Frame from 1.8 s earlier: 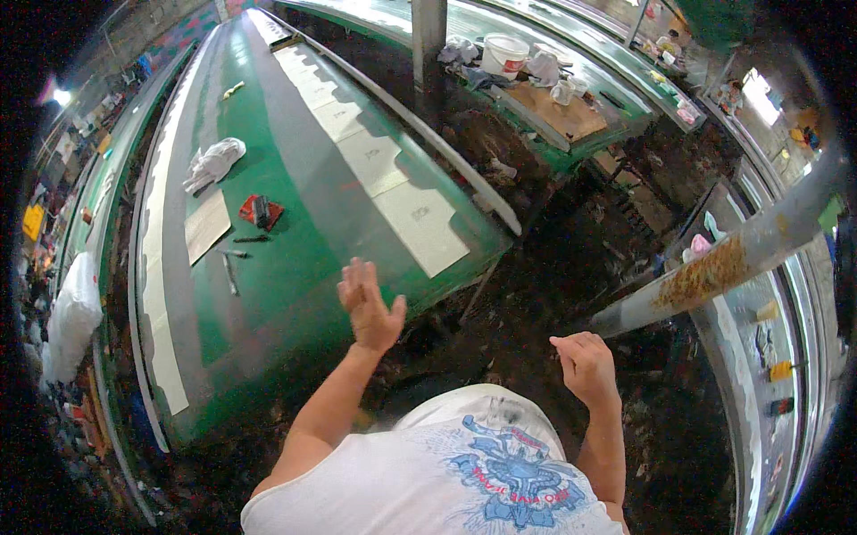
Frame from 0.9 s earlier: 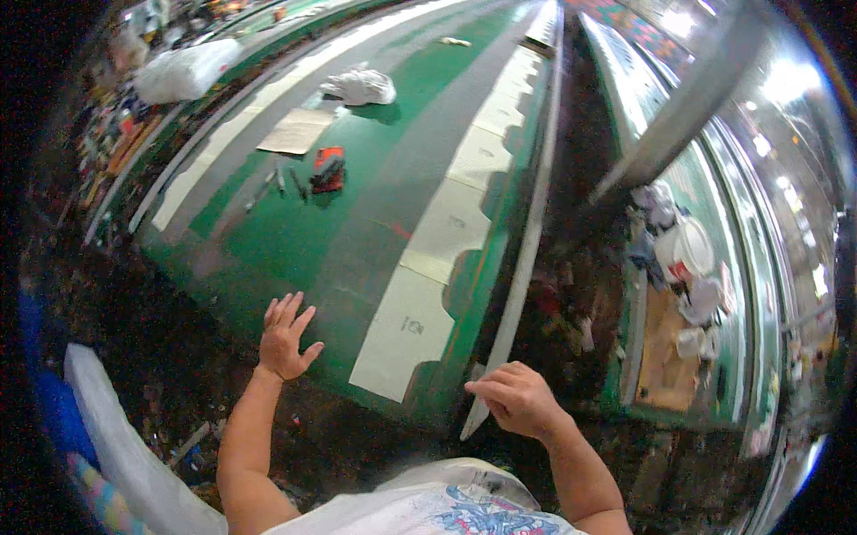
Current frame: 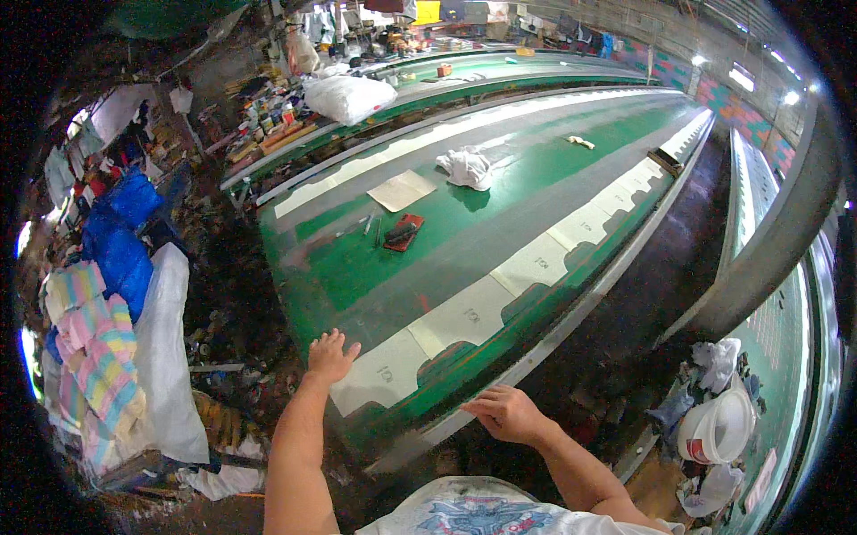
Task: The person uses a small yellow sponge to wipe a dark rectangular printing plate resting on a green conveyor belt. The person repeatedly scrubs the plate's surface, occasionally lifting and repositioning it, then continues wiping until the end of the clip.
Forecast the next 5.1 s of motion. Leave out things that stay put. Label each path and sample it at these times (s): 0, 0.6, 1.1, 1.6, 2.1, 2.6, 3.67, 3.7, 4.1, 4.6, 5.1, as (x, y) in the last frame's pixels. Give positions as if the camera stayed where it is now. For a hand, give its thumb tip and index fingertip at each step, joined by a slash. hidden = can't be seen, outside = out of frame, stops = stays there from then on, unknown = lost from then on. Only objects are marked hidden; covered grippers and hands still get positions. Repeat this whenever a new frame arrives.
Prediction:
left hand: (357, 347)/(340, 334) (364, 344)/(346, 337) (357, 346)/(335, 346) (470, 330)/(445, 314) (496, 318)/(473, 306) (563, 259)/(547, 241) (606, 217)/(599, 201) (610, 214)/(603, 199) (658, 190)/(656, 181) (661, 173)/(662, 170) (662, 173)/(657, 167)
right hand: (476, 415)/(464, 406) (448, 408)/(428, 400) (515, 325)/(501, 323) (566, 286)/(558, 284) (572, 304)/(558, 305) (599, 248)/(589, 247) (638, 229)/(631, 225) (642, 227)/(635, 222) (695, 213)/(690, 206) (700, 192)/(696, 185) (683, 170)/(681, 165)

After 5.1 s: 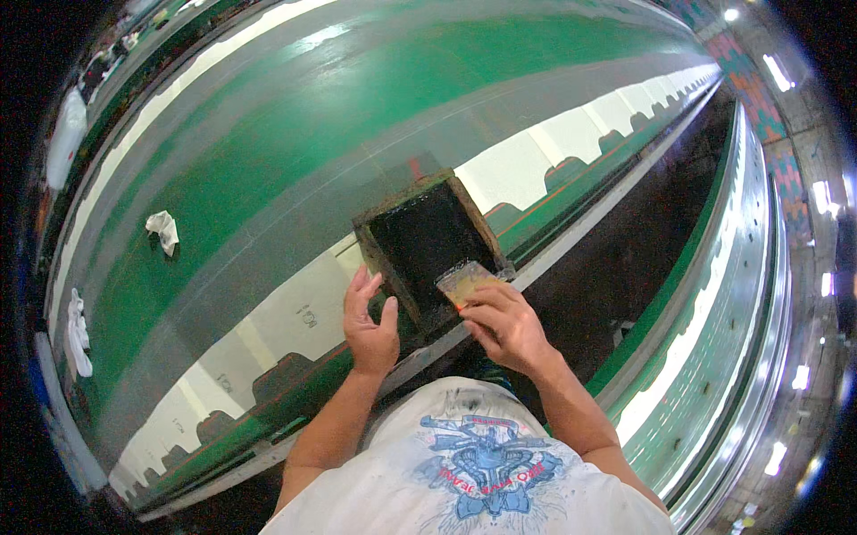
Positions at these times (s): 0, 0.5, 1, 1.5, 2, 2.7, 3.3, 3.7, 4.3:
dark wooden-framed printing screen: (431, 250) (433, 249) (523, 188) (518, 186) (521, 189) (521, 189) (521, 190) (538, 176) (587, 146)
small yellow-orange squeegee (sponge): (467, 285) (457, 290) (536, 223) (545, 215) (521, 182) (538, 204) (538, 222) (552, 217) (600, 175)
left hand: (391, 299)/(380, 276) (395, 298)/(391, 274) (490, 225)/(495, 211) (492, 224)/(493, 217) (497, 216)/(480, 194) (494, 212)/(479, 194) (491, 216)/(480, 192) (508, 210)/(512, 189) (552, 173)/(552, 163)
right hand: (468, 323)/(467, 311) (502, 260)/(488, 237) (567, 198)/(556, 183) (561, 228)/(549, 217) (537, 183)/(519, 183) (552, 202)/(534, 207) (557, 226)/(535, 219) (580, 198)/(574, 177) (618, 179)/(615, 162)

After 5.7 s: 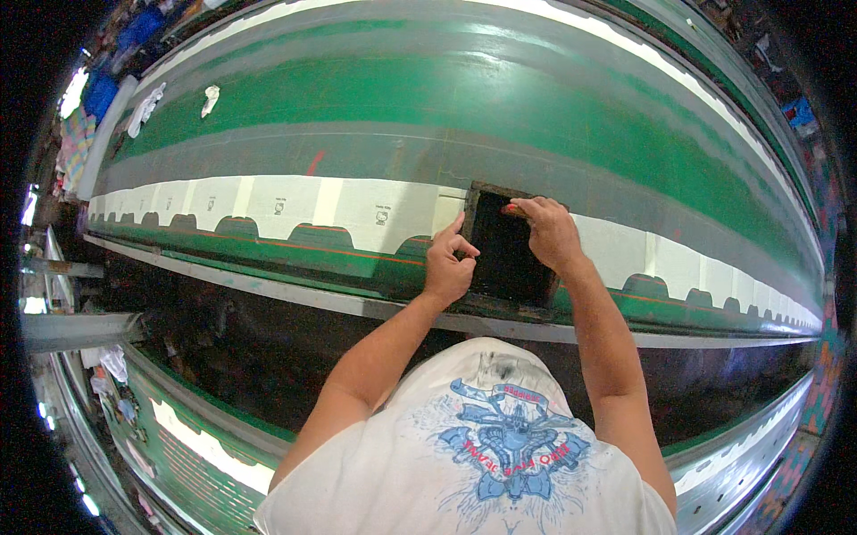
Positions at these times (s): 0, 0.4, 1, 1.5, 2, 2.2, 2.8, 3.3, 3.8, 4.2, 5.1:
dark wooden-framed printing screen: (512, 250) (512, 250) (558, 256) (614, 271) (613, 272) (613, 272) (613, 272) (613, 273) (643, 274) (685, 287) (692, 288)
small yellow-orange squeegee (sponge): (522, 209) (497, 286) (543, 303) (602, 310) (601, 304) (608, 261) (611, 277) (603, 295) (616, 314) (662, 316) (678, 264)
left hand: (467, 259)/(470, 258) (467, 261)/(475, 253) (511, 263)/(526, 258) (568, 274)/(574, 268) (564, 275)/(567, 271) (562, 274)/(567, 271) (562, 277)/(567, 276) (564, 279)/(569, 278) (588, 279)/(596, 281) (638, 286)/(645, 285) (643, 290)/(650, 282)
right hand: (534, 222)/(513, 202) (505, 304)/(487, 280) (580, 304)/(586, 288) (607, 330)/(612, 314) (613, 313)/(600, 299) (618, 271)/(604, 261) (620, 285)/(603, 279) (607, 307)/(600, 288) (641, 315)/(649, 301) (681, 324)/(687, 312) (682, 275)/(676, 258)

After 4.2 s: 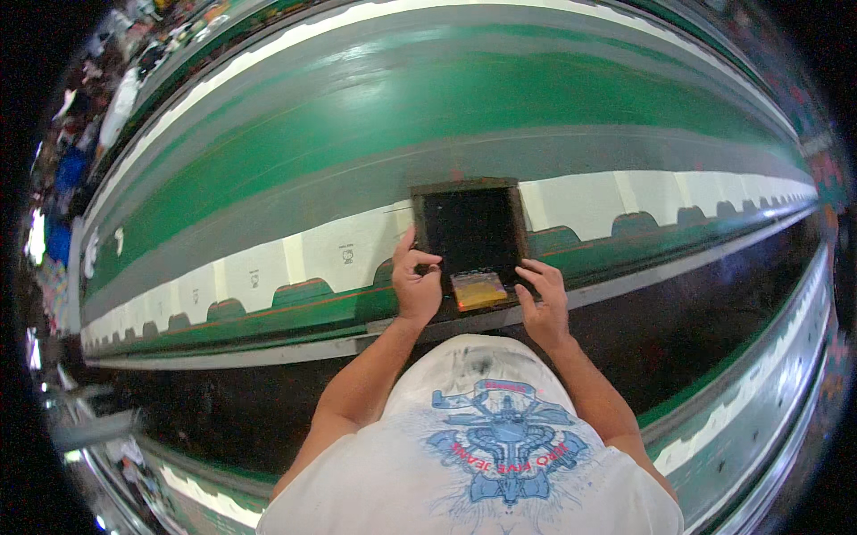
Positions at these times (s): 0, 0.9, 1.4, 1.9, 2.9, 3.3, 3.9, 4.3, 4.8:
dark wooden-framed printing screen: (471, 245) (483, 242) (483, 242) (483, 242) (597, 222) (591, 224) stops
small yellow-orange squeegee (sponge): (478, 289) (479, 215) (482, 235) (480, 280) (595, 262) (595, 261) (590, 203) (591, 216) (594, 255)
left hand: (431, 265)/(435, 261) (447, 265)/(449, 253) (437, 262)/(438, 233) (445, 262)/(438, 235) (543, 242)/(547, 233) (545, 243)/(546, 236) (551, 241)/(553, 240) (555, 243)/(557, 241) (557, 246)/(559, 244)
right hand: (516, 289)/(517, 270) (496, 224)/(469, 210) (499, 238)/(474, 236) (495, 292)/(469, 275) (608, 279)/(599, 262) (606, 276)/(592, 260) (600, 214)/(582, 203) (607, 220)/(587, 213) (609, 270)/(589, 250)

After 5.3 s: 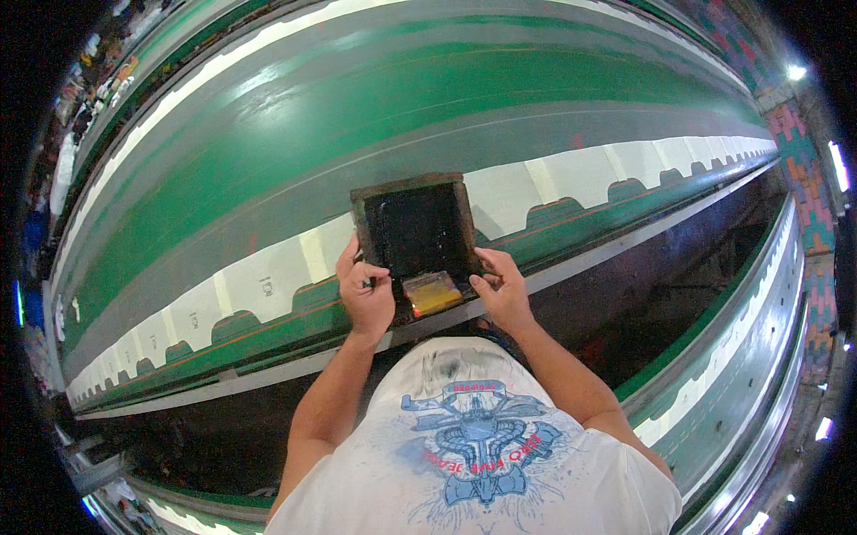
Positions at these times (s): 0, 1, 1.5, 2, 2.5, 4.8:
dark wooden-framed printing screen: (416, 243) (505, 219) (505, 219) (505, 219) (503, 218) (589, 196)
small yellow-orange squeegee (sponge): (433, 293) (508, 255) (490, 206) (497, 197) (508, 244) (588, 189)
left hand: (382, 273)/(382, 274) (455, 245)/(453, 243) (457, 249)/(454, 249) (463, 247)/(463, 246) (465, 248)/(466, 233) (558, 219)/(561, 216)
right hand: (472, 280)/(476, 249) (528, 263)/(508, 252) (509, 216)/(486, 201) (514, 199)/(491, 199) (528, 253)/(502, 240) (600, 193)/(585, 189)

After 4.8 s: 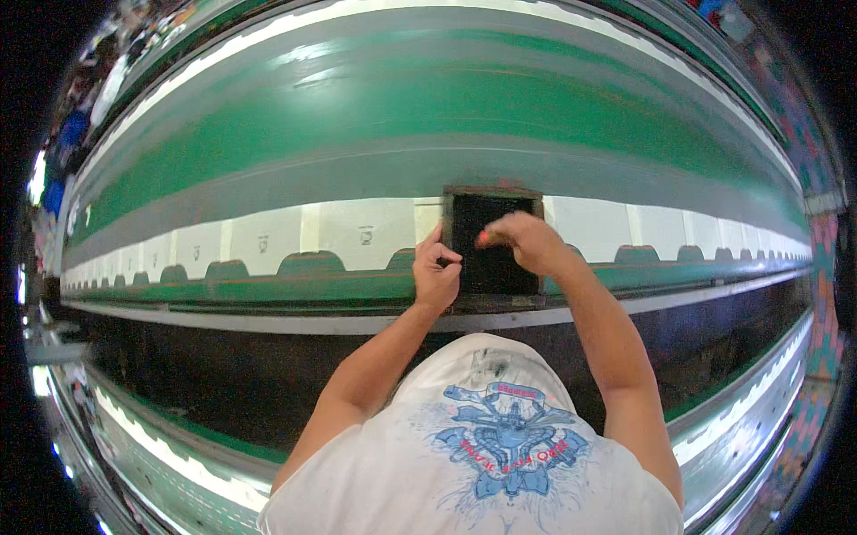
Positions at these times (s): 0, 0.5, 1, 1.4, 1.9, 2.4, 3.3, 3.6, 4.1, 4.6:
dark wooden-framed printing screen: (493, 247) (491, 245) (530, 232) (595, 238) (594, 241) (597, 243) (597, 243) (593, 243) (647, 238) (667, 242)
small yellow-orange squeegee (sponge): (494, 238) (485, 274) (521, 282) (592, 280) (598, 277) (595, 211) (593, 238) (595, 275) (643, 272) (665, 272)
left hand: (456, 263)/(456, 261) (451, 261)/(454, 258) (484, 254)/(488, 255) (547, 251)/(553, 248) (552, 251)/(554, 248) (555, 254)/(556, 224) (561, 253)/(562, 230) (556, 255)/(562, 233) (607, 253)/(618, 242) (629, 252)/(635, 244)
right hand: (511, 247)/(489, 237) (500, 286)/(479, 267) (533, 295)/(528, 277) (602, 293)/(600, 277) (606, 290)/(598, 273) (604, 219)/(590, 205) (603, 249)/(590, 233) (604, 285)/(594, 268) (651, 282)/(651, 269) (671, 283)/(671, 271)

